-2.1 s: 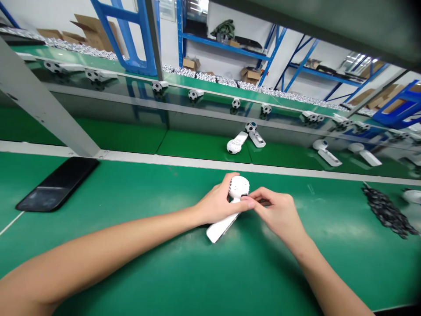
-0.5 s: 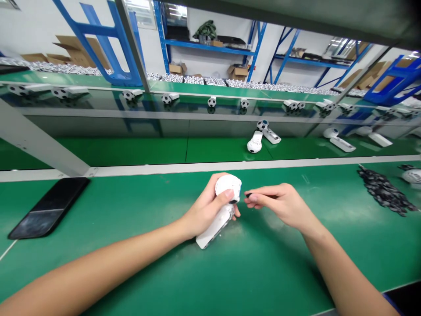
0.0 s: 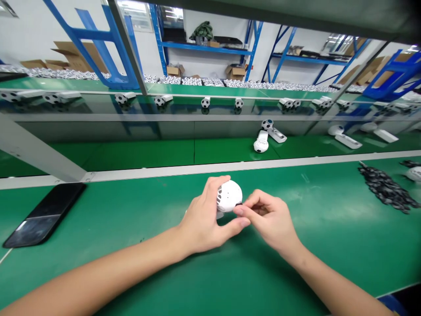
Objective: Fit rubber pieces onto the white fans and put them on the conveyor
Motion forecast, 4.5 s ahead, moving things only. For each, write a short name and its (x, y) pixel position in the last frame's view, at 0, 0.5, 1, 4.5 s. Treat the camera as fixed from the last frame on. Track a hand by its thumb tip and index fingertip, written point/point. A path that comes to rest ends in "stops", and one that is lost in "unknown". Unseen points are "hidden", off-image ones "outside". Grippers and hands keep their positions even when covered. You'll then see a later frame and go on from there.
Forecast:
white handheld fan: (226, 199) (229, 202) (216, 193) hidden
left hand: (245, 222)/(229, 180) (244, 224)/(235, 186) (225, 207)/(231, 185) (191, 185)/(232, 188)
right hand: (235, 208)/(244, 214) (235, 211)/(238, 188) (243, 191)/(232, 185) unknown

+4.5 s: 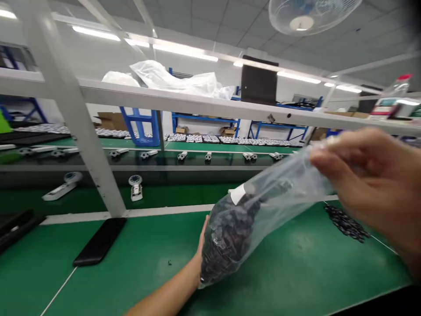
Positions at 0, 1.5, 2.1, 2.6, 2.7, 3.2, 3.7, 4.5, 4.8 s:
clear bag of black rubber pieces: (243, 219) (243, 244) (251, 240) (246, 244) (243, 246) (245, 244) (246, 244) stops
left hand: (208, 213)/(232, 217) (220, 220)/(216, 210) (225, 216)/(220, 206) (210, 218)/(206, 206) (205, 217)/(202, 205) (213, 223)/(212, 211) stops
right hand: (316, 160)/(317, 160) (246, 234)/(238, 211) (264, 227)/(258, 219) (277, 224)/(271, 218) (276, 223)/(271, 216) (250, 235)/(239, 219) (254, 240)/(246, 230) (279, 231)/(274, 225) (269, 241)/(260, 230)

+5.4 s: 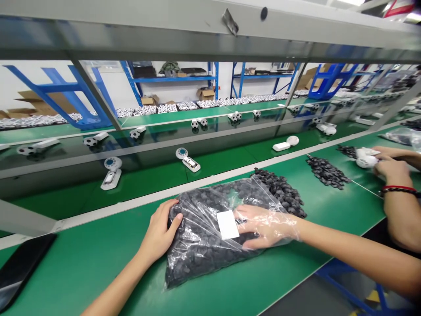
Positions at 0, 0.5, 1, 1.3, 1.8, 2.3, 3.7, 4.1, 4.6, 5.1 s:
clear bag of black rubber pieces: (222, 230) (223, 228) (225, 228) (223, 228) (224, 228) (224, 227) (223, 226) (224, 227) (219, 222) (218, 217)
heap of black rubber pieces: (282, 190) (282, 190) (282, 188) (282, 185) (282, 185) (297, 204) (307, 236) stops
left hand: (180, 215)/(179, 202) (181, 215)/(180, 203) (180, 215)/(180, 204) (180, 215)/(180, 204) (180, 216)/(180, 204) (180, 216)/(180, 204) (172, 213)/(175, 211) (164, 211)/(161, 203) (174, 210)/(179, 204) (168, 206)/(171, 202)
right hand: (245, 248)/(231, 237) (252, 228)/(247, 223) (263, 201)/(261, 198) (243, 204)/(233, 198) (242, 192)/(237, 188) (262, 187)/(258, 184) (259, 188)/(271, 198) (265, 173)/(270, 181) (264, 166)/(260, 172) (274, 162)/(265, 163)

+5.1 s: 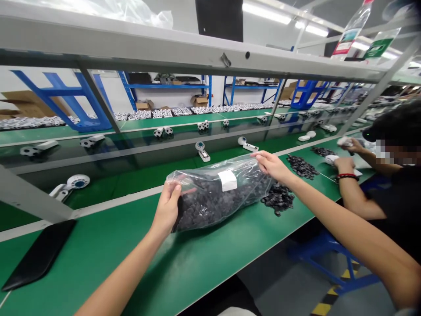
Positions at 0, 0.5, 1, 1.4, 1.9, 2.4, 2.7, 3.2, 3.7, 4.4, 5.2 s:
clear bag of black rubber pieces: (218, 194) (214, 194) (208, 205) (211, 203) (211, 206) (208, 201) (209, 199) (208, 185) (192, 185) (172, 136) (184, 200)
left hand: (182, 185)/(183, 184) (180, 186)/(180, 188) (167, 188)/(156, 182) (212, 174)/(211, 170) (232, 168)/(230, 165) (228, 151)/(224, 153) (225, 144)/(222, 146) (203, 128)/(201, 128) (166, 130)/(164, 129) (33, 57)/(92, 71) (190, 216)/(193, 197)
right hand: (257, 154)/(252, 157) (253, 152)/(247, 153) (249, 187)/(245, 185) (252, 192)/(249, 190) (262, 191)/(257, 193) (258, 197)/(257, 202) (258, 189)/(256, 193) (256, 166)/(252, 168) (239, 156)/(238, 154) (237, 65)/(240, 66) (175, 212)/(176, 183)

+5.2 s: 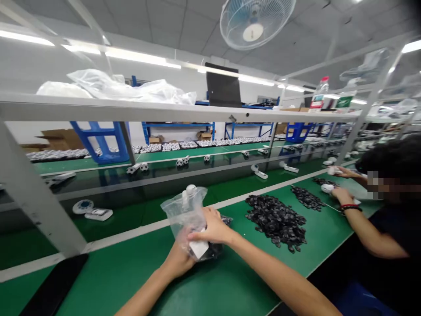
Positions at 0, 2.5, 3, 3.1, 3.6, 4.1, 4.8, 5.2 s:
left hand: (203, 248)/(206, 226) (198, 242)/(201, 239) (205, 242)/(207, 236) (206, 241)/(208, 237) (201, 250)/(203, 253) (201, 254)/(203, 253) (200, 253)/(202, 250) (201, 252)/(203, 253)

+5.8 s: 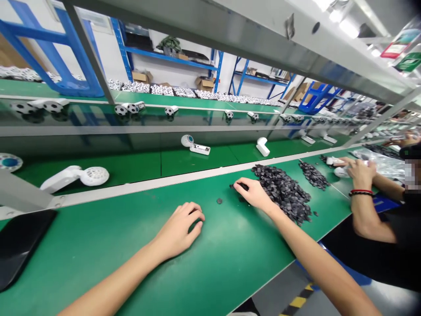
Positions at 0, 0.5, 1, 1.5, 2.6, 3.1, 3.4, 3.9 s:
handful of black rubber pieces: (242, 190) (234, 202) (228, 207) (235, 205) stops
white handheld fan: (77, 177) (77, 177) (77, 177) (143, 168) (217, 189) (192, 213) (170, 219) (186, 220)
left hand: (200, 222)/(203, 224) (199, 222)/(205, 215) (187, 208)/(193, 200) (150, 172)/(138, 159) (203, 178)/(196, 176) (199, 191)/(196, 189) (197, 195)/(192, 184) (202, 206)/(200, 188)
right hand: (236, 185)/(234, 188) (235, 187)/(232, 188) (219, 196)/(222, 198) (225, 191)/(223, 194) (215, 202)/(211, 203) (212, 194)/(207, 193) (205, 193)/(204, 194) (207, 198)/(208, 203)

